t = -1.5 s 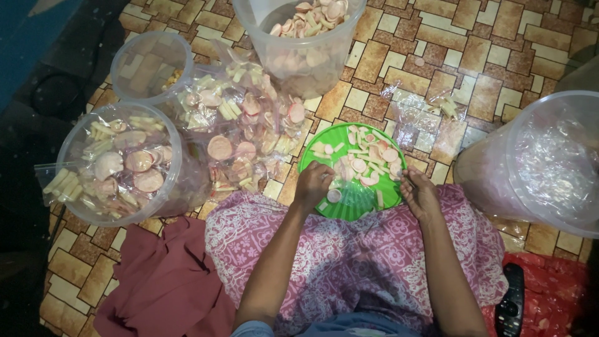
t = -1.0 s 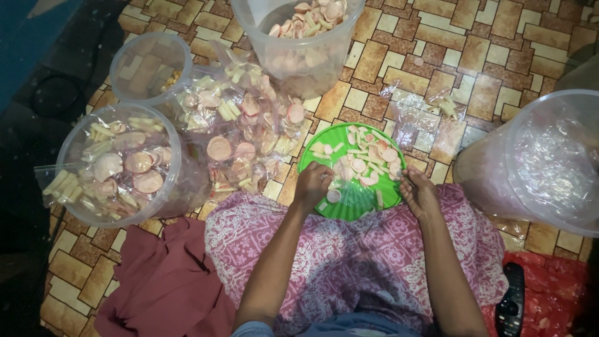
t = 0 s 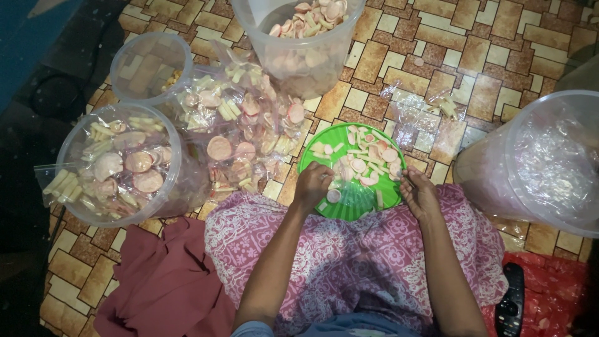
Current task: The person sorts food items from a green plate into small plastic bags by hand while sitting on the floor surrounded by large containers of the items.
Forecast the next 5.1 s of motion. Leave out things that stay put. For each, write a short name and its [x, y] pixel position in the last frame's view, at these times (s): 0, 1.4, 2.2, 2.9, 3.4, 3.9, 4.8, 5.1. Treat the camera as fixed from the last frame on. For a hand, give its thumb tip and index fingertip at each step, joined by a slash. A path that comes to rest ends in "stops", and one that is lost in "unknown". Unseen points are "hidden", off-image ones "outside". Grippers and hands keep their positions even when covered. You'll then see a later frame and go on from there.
small clear plastic bag: [343, 192] [342, 192] [342, 192] [342, 193] [342, 193] [344, 192] [330, 164] [326, 163]
left hand: [332, 178]/[332, 176] [331, 179]/[333, 177] [331, 179]/[332, 177] [331, 180]/[332, 177] [331, 180]/[333, 178] [334, 176]/[334, 175] [320, 164]/[319, 162] [323, 164]/[320, 160]
right hand: [409, 173]/[409, 168] [410, 172]/[408, 167] [410, 173]/[408, 167] [409, 173]/[408, 168] [410, 173]/[408, 168] [409, 174]/[409, 170] [353, 160]/[350, 150] [334, 164]/[330, 153]

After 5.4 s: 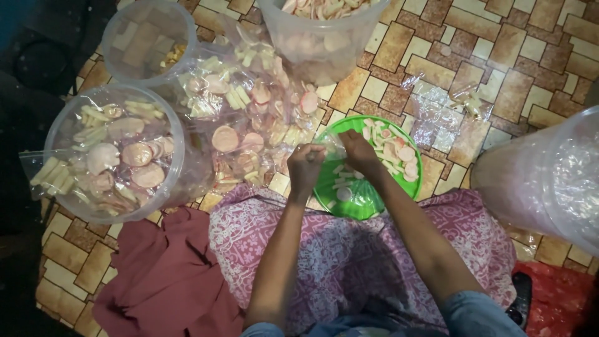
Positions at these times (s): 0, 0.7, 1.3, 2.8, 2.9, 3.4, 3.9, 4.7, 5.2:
small clear plastic bag: [330, 152] [334, 157] [357, 187] stops
pale pink round cracker: hidden [352, 148] [382, 181] [372, 182] [371, 183] [369, 182] [368, 178] hidden hidden
left hand: [328, 154]/[326, 150] [329, 155]/[327, 152] [352, 177]/[355, 174] [359, 183]/[360, 179] [360, 185]/[361, 180] [359, 184]/[359, 179] [360, 182]/[361, 175] stops
right hand: [340, 152]/[337, 142] [347, 152]/[349, 138] [381, 182]/[382, 170] [370, 187]/[373, 174] [369, 186]/[369, 174] [375, 178]/[377, 171] [375, 181]/[379, 176] [381, 178]/[385, 175] [381, 177]/[383, 172]

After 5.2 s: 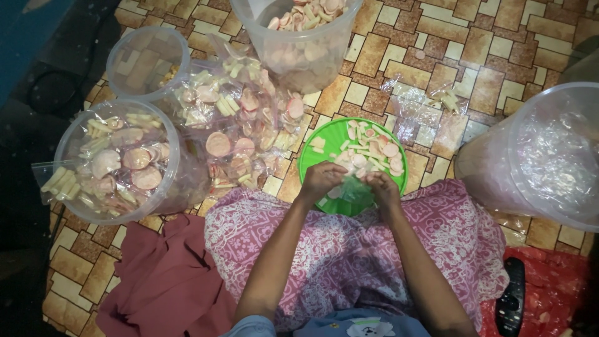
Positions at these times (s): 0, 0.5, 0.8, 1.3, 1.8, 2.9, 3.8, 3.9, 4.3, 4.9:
left hand: [346, 184]/[349, 173] [347, 187]/[350, 174] [347, 188]/[350, 175] [350, 182]/[348, 167] [344, 172]/[344, 160] [351, 176]/[348, 164] [356, 194]/[354, 175] [356, 194]/[355, 176] [353, 189]/[352, 178] [345, 177]/[344, 170]
right hand: [367, 177]/[369, 172] [364, 181]/[368, 176] [365, 180]/[362, 175] [360, 177]/[360, 170] [355, 181]/[357, 182] [361, 180]/[359, 176] [368, 180]/[367, 178] [365, 176]/[364, 173] [370, 179]/[369, 177] [371, 183]/[371, 179]

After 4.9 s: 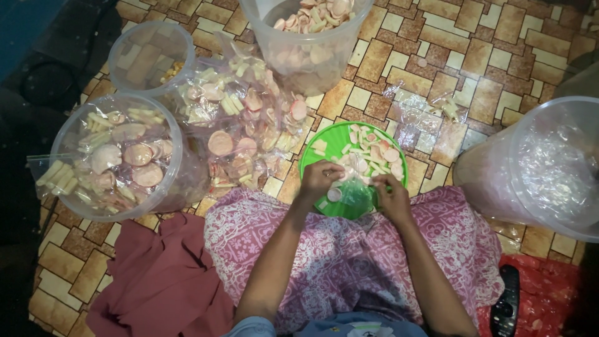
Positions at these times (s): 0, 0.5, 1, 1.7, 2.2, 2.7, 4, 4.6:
curled pink cracker: [378, 175] [372, 177] [366, 179] [375, 181] [369, 183] [365, 184] [356, 187] [355, 186]
left hand: [347, 178]/[346, 171] [344, 177]/[344, 170] [344, 177]/[343, 170] [342, 182]/[342, 175] [348, 190]/[348, 182] [348, 191]/[348, 184] [350, 197]/[355, 187] [351, 197]/[354, 185]
right hand: [373, 184]/[372, 180] [366, 193]/[366, 181] [368, 186]/[366, 176] [375, 190]/[380, 178] [371, 190]/[372, 179] [365, 193]/[367, 178] [363, 196]/[363, 186] [368, 189]/[371, 185]

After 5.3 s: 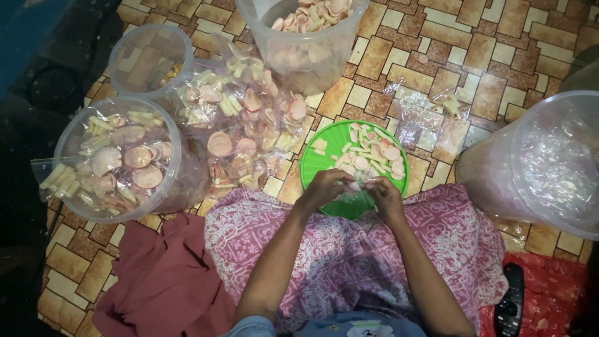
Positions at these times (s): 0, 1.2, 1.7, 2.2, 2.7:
left hand: [349, 193]/[356, 183] [355, 199]/[357, 190] [353, 193]/[354, 183] [354, 194]/[353, 184] [346, 183]/[344, 173]

